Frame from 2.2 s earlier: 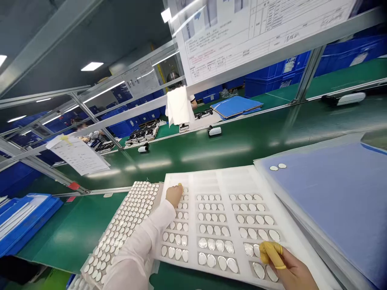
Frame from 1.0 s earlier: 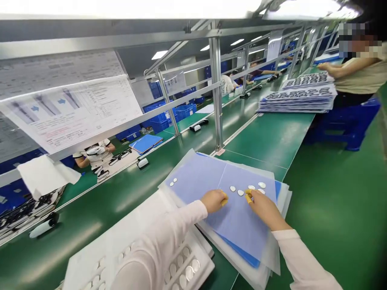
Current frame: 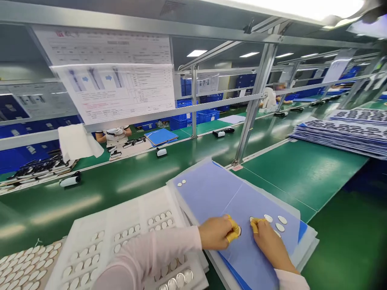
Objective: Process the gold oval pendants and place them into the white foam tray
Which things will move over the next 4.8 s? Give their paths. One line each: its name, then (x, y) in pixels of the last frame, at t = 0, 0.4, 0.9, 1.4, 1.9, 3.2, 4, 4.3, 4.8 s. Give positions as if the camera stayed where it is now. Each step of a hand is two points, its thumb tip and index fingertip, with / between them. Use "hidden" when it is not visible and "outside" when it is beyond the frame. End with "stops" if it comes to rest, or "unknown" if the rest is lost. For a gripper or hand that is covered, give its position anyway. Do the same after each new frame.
gold oval pendant: (239, 230) (187, 256) (143, 259) (135, 261) hidden (139, 259) (133, 260) (118, 246) (83, 232)
gold oval pendant: (252, 220) (203, 257) (158, 264) (150, 264) hidden (156, 266) (153, 264) (158, 259) (155, 256)
left hand: (233, 237)/(234, 239) (188, 264)/(187, 269) (146, 273)/(151, 275) (144, 279)/(143, 270) (145, 276)/(151, 260) (145, 284)/(149, 260) (139, 289)/(139, 262) (120, 256)/(124, 245) (84, 240)/(84, 238)
right hand: (257, 225)/(254, 228) (209, 270)/(206, 269) (163, 274)/(160, 275) (157, 272)/(153, 276) (152, 265)/(157, 282) (158, 274)/(155, 266) (155, 271)/(159, 261) (158, 265)/(163, 256) (153, 265)/(160, 253)

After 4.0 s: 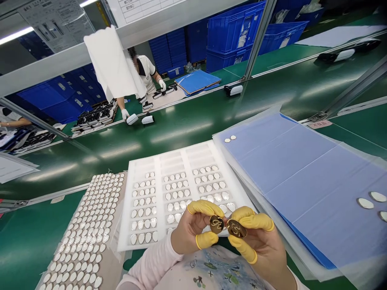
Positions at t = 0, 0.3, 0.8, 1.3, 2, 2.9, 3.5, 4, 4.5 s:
gold oval pendant: (216, 224) (181, 195) (141, 173) (142, 177) stops
gold oval pendant: (236, 229) (235, 223) (225, 216) (214, 218) (214, 222) (183, 204) (158, 184) (146, 174) hidden
left hand: (218, 243)/(209, 216) (179, 200)/(180, 191) (141, 178)/(141, 177) (174, 201)/(180, 202) (213, 223)/(208, 224) (180, 202)/(179, 205) (142, 177)/(139, 173) (148, 178)/(146, 174) (159, 170)/(160, 174)
right hand: (235, 233)/(242, 227) (235, 226)/(242, 220) (224, 221)/(231, 213) (216, 223)/(221, 217) (217, 224)/(221, 220) (230, 211)/(233, 212) (233, 218)/(235, 213) (231, 215)/(233, 214) (290, 222)/(281, 218)

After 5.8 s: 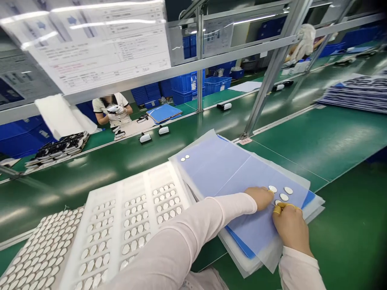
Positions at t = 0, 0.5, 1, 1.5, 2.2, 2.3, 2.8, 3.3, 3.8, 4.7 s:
gold oval pendant: (246, 201) (207, 208) (126, 227) (99, 228) (125, 229) (122, 228) (117, 226) (111, 224) (114, 229) (129, 226)
gold oval pendant: (278, 203) (233, 211) (138, 227) (114, 228) (123, 228) (121, 227) (120, 225) (119, 223) (118, 225) (130, 223)

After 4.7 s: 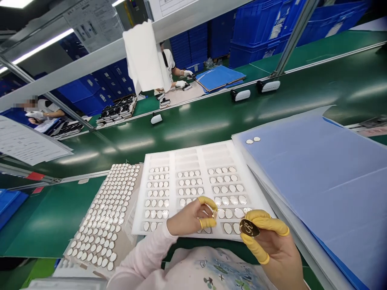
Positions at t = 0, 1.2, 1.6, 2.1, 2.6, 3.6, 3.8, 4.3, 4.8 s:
gold oval pendant: (215, 213) hidden hidden hidden hidden (178, 167) stops
gold oval pendant: (249, 228) hidden (236, 233) (239, 230) (236, 230) (225, 216) (198, 189) (177, 167) (185, 167)
left hand: (217, 225)/(213, 210) (237, 231)/(229, 230) (234, 216)/(221, 233) (235, 223)/(225, 228) (226, 223)/(223, 227) (205, 208)/(206, 216) (179, 184)/(184, 185) (177, 170)/(180, 174) (178, 166)/(180, 169)
right hand: (246, 232)/(255, 225) (232, 234)/(237, 228) (233, 235)/(239, 226) (228, 231)/(236, 223) (239, 221)/(236, 230) (230, 214)/(231, 221) (205, 188)/(209, 192) (182, 169)/(183, 164) (221, 146)/(222, 142)

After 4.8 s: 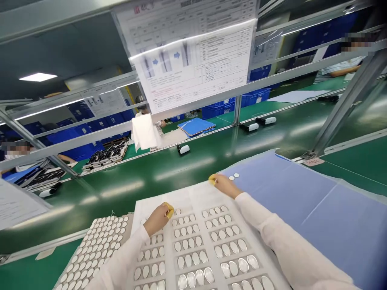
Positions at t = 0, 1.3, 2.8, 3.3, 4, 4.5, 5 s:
gold oval pendant: (232, 178) (235, 185) (227, 269) (228, 268) (222, 264) (222, 269) (221, 261)
gold oval pendant: (236, 175) (241, 175) (231, 271) (231, 270) (237, 267) (237, 271) (236, 271)
left hand: (171, 211)/(174, 215) (229, 189)/(233, 191) (228, 278)/(232, 258) (227, 262)/(228, 265) (227, 284)/(222, 259) outside/(217, 265) (227, 285)/(217, 258)
right hand: (209, 185)/(208, 181) (234, 178)/(235, 176) (231, 266)/(228, 277) (233, 277)/(225, 261) (241, 279)/(237, 263) (242, 285)/(241, 265) (241, 284)/(235, 266)

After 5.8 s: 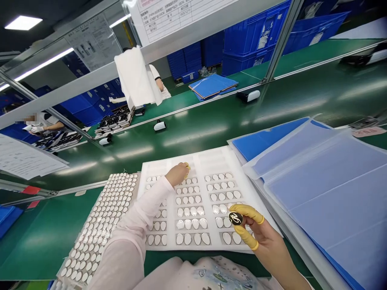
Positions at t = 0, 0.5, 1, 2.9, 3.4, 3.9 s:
gold oval pendant: (236, 218) (229, 224) (213, 217) hidden hidden hidden
left hand: (182, 174)/(187, 176) (224, 222)/(222, 225) (210, 214)/(210, 217) outside outside (288, 241)/(289, 248)
right hand: (238, 224)/(234, 211) (228, 226)/(231, 216) (215, 210)/(218, 216) outside outside outside

